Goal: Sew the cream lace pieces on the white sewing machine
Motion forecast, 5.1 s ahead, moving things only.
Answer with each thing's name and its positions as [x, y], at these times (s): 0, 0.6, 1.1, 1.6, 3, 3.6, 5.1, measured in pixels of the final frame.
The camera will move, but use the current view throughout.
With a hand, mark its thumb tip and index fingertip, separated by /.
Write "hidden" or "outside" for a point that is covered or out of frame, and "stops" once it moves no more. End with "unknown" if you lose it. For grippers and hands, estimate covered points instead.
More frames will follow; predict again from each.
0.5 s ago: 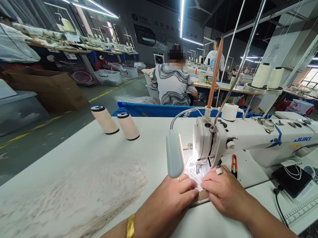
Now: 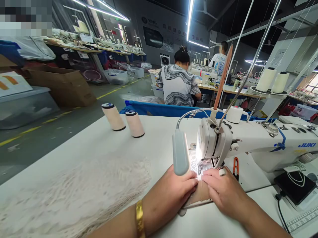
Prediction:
cream lace piece: [195, 165] [192, 169] [180, 188] [185, 196] [192, 201] [194, 201] [196, 191]
right hand: [213, 186]/[200, 183] [212, 180]/[202, 178] [187, 205]/[180, 201] [199, 197]/[198, 205] [204, 184]/[204, 187] [207, 184]/[206, 192] [209, 181]/[202, 185]

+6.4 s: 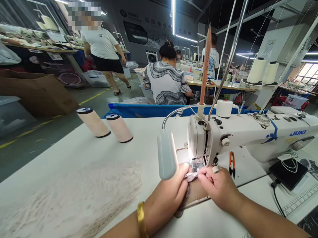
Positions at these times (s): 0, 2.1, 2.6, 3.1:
cream lace piece: [191, 176] [189, 170] [187, 164] [186, 163]
right hand: [201, 175]/[199, 183] [207, 185]/[203, 192] [206, 181]/[200, 186] [196, 192]/[187, 190]

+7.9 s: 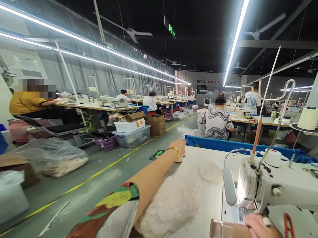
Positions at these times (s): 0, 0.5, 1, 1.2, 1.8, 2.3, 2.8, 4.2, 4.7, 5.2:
cream lace piece: hidden hidden hidden hidden hidden [170, 212] [169, 211] outside outside outside
left hand: [187, 151]/[185, 147] [199, 157]/[199, 153] [202, 166]/[202, 160] [191, 168]/[192, 161] [164, 222]/[160, 231] [166, 191]/[169, 186] [167, 184]/[169, 188] [245, 234]/outside [245, 236]/outside [249, 236]/[251, 237]

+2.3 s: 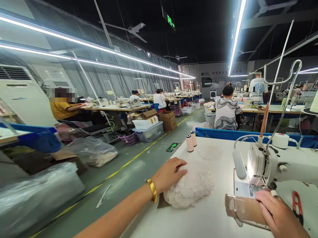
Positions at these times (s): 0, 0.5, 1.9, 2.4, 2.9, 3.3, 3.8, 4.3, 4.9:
cream lace piece: [190, 185] [189, 184] [252, 221] [254, 222] [254, 223] [254, 223] [253, 218] [260, 221] [260, 226]
left hand: [185, 170]/[187, 167] [185, 164]/[187, 167] [252, 200]/[250, 208] [252, 201]/[253, 211] [255, 201]/[257, 203] [256, 201]/[249, 209] [251, 194]/[248, 201] [253, 199]/[254, 206] [251, 204]/[254, 202]
right hand: [262, 203]/[255, 203] [262, 202]/[255, 205] [253, 205]/[254, 199] [255, 202]/[255, 200] [255, 201]/[256, 204] [256, 202]/[258, 206] [256, 198]/[255, 201] [257, 196]/[254, 194] [261, 201]/[253, 199]

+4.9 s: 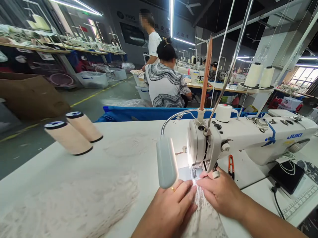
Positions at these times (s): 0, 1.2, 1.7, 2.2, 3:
cream lace piece: [203, 215] [200, 199] [194, 184] stops
left hand: [192, 201]/[196, 195] [187, 231]/[197, 197] [186, 187]/[189, 190] [196, 191]/[189, 201] [192, 201]/[199, 211]
right hand: [205, 187]/[196, 190] [197, 204]/[201, 196] [204, 183]/[200, 188] [206, 180]/[203, 182] [202, 195]/[206, 202]

